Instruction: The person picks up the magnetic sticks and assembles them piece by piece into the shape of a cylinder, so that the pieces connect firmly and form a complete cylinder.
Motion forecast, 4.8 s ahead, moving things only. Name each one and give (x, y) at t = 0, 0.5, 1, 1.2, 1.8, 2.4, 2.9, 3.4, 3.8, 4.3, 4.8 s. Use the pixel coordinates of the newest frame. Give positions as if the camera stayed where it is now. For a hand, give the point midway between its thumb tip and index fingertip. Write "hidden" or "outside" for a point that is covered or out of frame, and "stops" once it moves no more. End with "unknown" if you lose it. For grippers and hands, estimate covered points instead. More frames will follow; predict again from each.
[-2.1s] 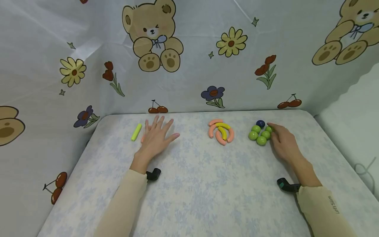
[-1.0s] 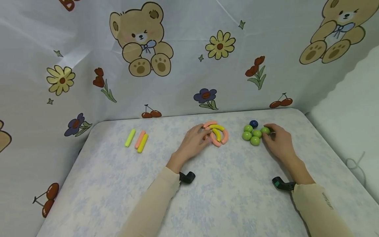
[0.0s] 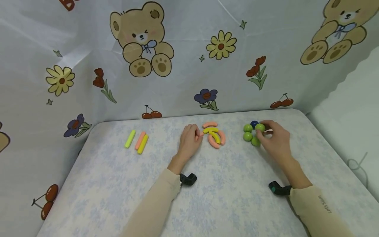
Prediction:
pink curved magnetic stick: (201, 134) (199, 135) (196, 132) (196, 132) (196, 134) (181, 130) (181, 130) (181, 131) (182, 132) (188, 135) (189, 135)
green magnetic ball: (260, 128) (242, 134) (213, 131) (207, 128) (203, 129) (187, 123) (186, 123) (186, 123) (184, 122) (188, 123) (190, 123)
green magnetic ball: (248, 128) (248, 128) (248, 128) (248, 128) (248, 128) (245, 127) (243, 127) (231, 125) (209, 132) (200, 138) (199, 138)
left hand: (203, 135) (204, 134) (201, 131) (202, 131) (202, 132) (186, 128) (185, 128) (185, 128) (185, 128) (190, 129) (192, 129)
right hand: (262, 127) (243, 134) (213, 131) (208, 129) (206, 129) (241, 120) (247, 126) (233, 125) (210, 131) (202, 136) (201, 137)

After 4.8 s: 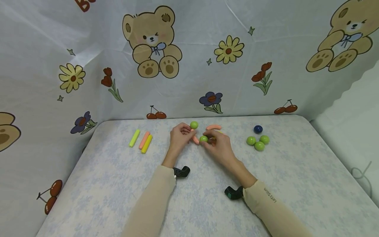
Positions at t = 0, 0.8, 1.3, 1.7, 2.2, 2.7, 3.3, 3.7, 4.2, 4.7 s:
pink curved magnetic stick: (194, 137) (192, 138) (193, 141) (192, 143) (192, 144) (189, 143) (180, 139) stops
pink curved magnetic stick: hidden (213, 141) (211, 139) (210, 137) (212, 141) (209, 142) (197, 135) stops
green magnetic ball: (194, 125) (195, 126) (199, 129) (200, 132) (203, 134) (200, 134) (188, 129) stops
green magnetic ball: (203, 140) (200, 146) (198, 150) (195, 152) (193, 154) (190, 152) (181, 147) (182, 145) stops
green magnetic ball: (251, 140) (251, 140) (251, 140) (251, 140) (251, 140) (251, 140) (250, 145) (249, 148) (247, 154) (255, 171)
left hand: (196, 131) (195, 131) (198, 133) (199, 135) (201, 137) (199, 136) (186, 132) stops
right hand: (205, 139) (213, 138) (213, 141) (212, 135) (212, 133) (211, 133) (245, 132) (246, 137) (243, 144) (261, 144)

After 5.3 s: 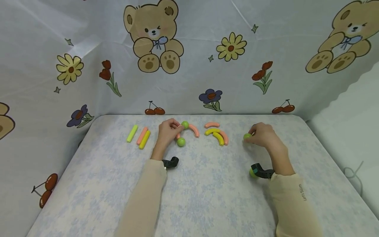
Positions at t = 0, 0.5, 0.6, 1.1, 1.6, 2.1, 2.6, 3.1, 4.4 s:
pink curved magnetic stick: (178, 135) (179, 135) (179, 136) (180, 138) (179, 141) (179, 144) (179, 144) (180, 145) (178, 150)
pink curved magnetic stick: (195, 129) (195, 130) (195, 130) (196, 133) (195, 132) (194, 131) (194, 131) (195, 132) (187, 133)
pink curved magnetic stick: (225, 137) (225, 137) (225, 137) (225, 137) (225, 137) (225, 137) (225, 136) (224, 135) (207, 140)
green magnetic ball: (185, 124) (185, 126) (185, 126) (187, 130) (186, 130) (183, 130) (183, 130) (184, 130) (176, 139)
green magnetic ball: (181, 142) (181, 142) (182, 142) (185, 148) (185, 147) (184, 149) (185, 149) (185, 150) (189, 153)
green magnetic ball: (248, 137) (214, 135) (210, 136) (202, 144) (201, 141) (200, 140) (200, 141) (200, 142) (196, 138)
left hand: (184, 127) (184, 127) (184, 128) (184, 129) (195, 131) (195, 131) (195, 131) (195, 132) (187, 135)
right hand: (250, 138) (216, 137) (212, 138) (204, 145) (203, 142) (203, 140) (218, 130) (223, 132) (207, 139)

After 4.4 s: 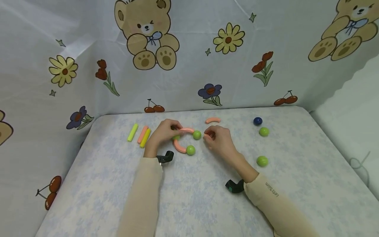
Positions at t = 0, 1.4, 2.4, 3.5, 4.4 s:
pink curved magnetic stick: (179, 147) (185, 151) (185, 149) (196, 150) (196, 150)
pink curved magnetic stick: (207, 137) (206, 147) (204, 142) (200, 130) (199, 130)
green magnetic ball: (176, 137) (179, 141) (180, 138) (185, 146) (185, 147)
green magnetic ball: (190, 150) (197, 152) (198, 149) (207, 140) (206, 140)
green magnetic ball: (197, 135) (200, 136) (200, 131) (190, 128) (190, 129)
left hand: (187, 133) (190, 135) (189, 131) (183, 136) (133, 127)
right hand: (207, 135) (207, 139) (205, 136) (200, 137) (198, 141)

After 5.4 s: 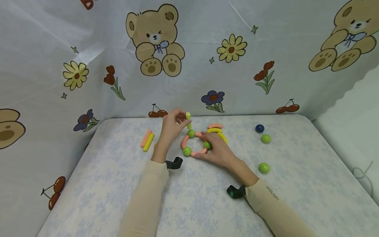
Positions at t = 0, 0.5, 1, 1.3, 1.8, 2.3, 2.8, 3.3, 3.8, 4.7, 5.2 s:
lime green straight magnetic stick: (189, 121) (191, 123) (190, 122) (192, 123) (192, 123) (192, 123) (192, 123) (192, 123) (192, 123) (192, 123) (197, 126)
pink straight magnetic stick: (146, 138) (146, 138) (146, 138) (146, 138) (146, 137) (147, 136) (142, 130) (160, 129) (175, 134) (178, 136) (177, 132)
pink curved magnetic stick: (198, 153) (198, 153) (198, 153) (199, 153) (199, 153) (196, 154) (194, 155) (190, 156) (190, 156) (190, 156) (183, 153)
pink curved magnetic stick: (200, 134) (199, 135) (199, 135) (200, 135) (201, 135) (199, 136) (200, 137) (200, 138) (200, 139) (201, 140) (201, 147)
green magnetic ball: (187, 151) (186, 151) (187, 151) (187, 151) (187, 150) (184, 151) (183, 150) (179, 147) (179, 147) (179, 147) (178, 142)
green magnetic ball: (207, 145) (207, 145) (207, 144) (207, 144) (207, 145) (205, 146) (205, 148) (201, 151) (201, 151) (201, 151) (195, 154)
left hand: (192, 119) (194, 125) (194, 125) (190, 122) (157, 126) (147, 137) (143, 134) (161, 129) (178, 136) (182, 141) (180, 143)

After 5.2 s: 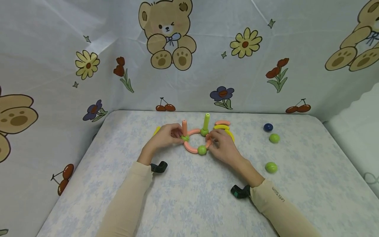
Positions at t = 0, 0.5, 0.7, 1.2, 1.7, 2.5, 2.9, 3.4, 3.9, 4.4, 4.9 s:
lime green straight magnetic stick: (206, 122) (209, 126) (211, 127) (212, 129) (212, 129) (213, 128) stops
pink straight magnetic stick: (185, 128) (186, 124) (188, 123) (190, 122) (192, 119) (192, 119) (198, 116) stops
yellow straight magnetic stick: (156, 132) (156, 132) (156, 132) (156, 132) (156, 132) (155, 133) (155, 134) (175, 126) (193, 131) stops
pink curved magnetic stick: (190, 149) (185, 145) (186, 144) (185, 141) (185, 138) (186, 138) (188, 133) (190, 131) (195, 128) hidden hidden
pink curved magnetic stick: (194, 132) (197, 132) (199, 132) (200, 132) (201, 130) (202, 130) (206, 129) stops
pink curved magnetic stick: (208, 144) (205, 147) (205, 148) (203, 149) (202, 148) (204, 147) (202, 145) stops
green magnetic ball: (185, 138) (186, 134) (188, 133) (190, 131) (191, 130) (192, 129) (197, 126) stops
green magnetic ball: (202, 150) (195, 151) (195, 151) (191, 149) (190, 147) (192, 146) (191, 142) stops
green magnetic ball: (204, 132) (207, 137) (208, 137) (209, 138) (209, 139) (210, 138) stops
left hand: (187, 139) (185, 135) (186, 134) (188, 133) (189, 135) (168, 123) (156, 135) (177, 126) (195, 133) stops

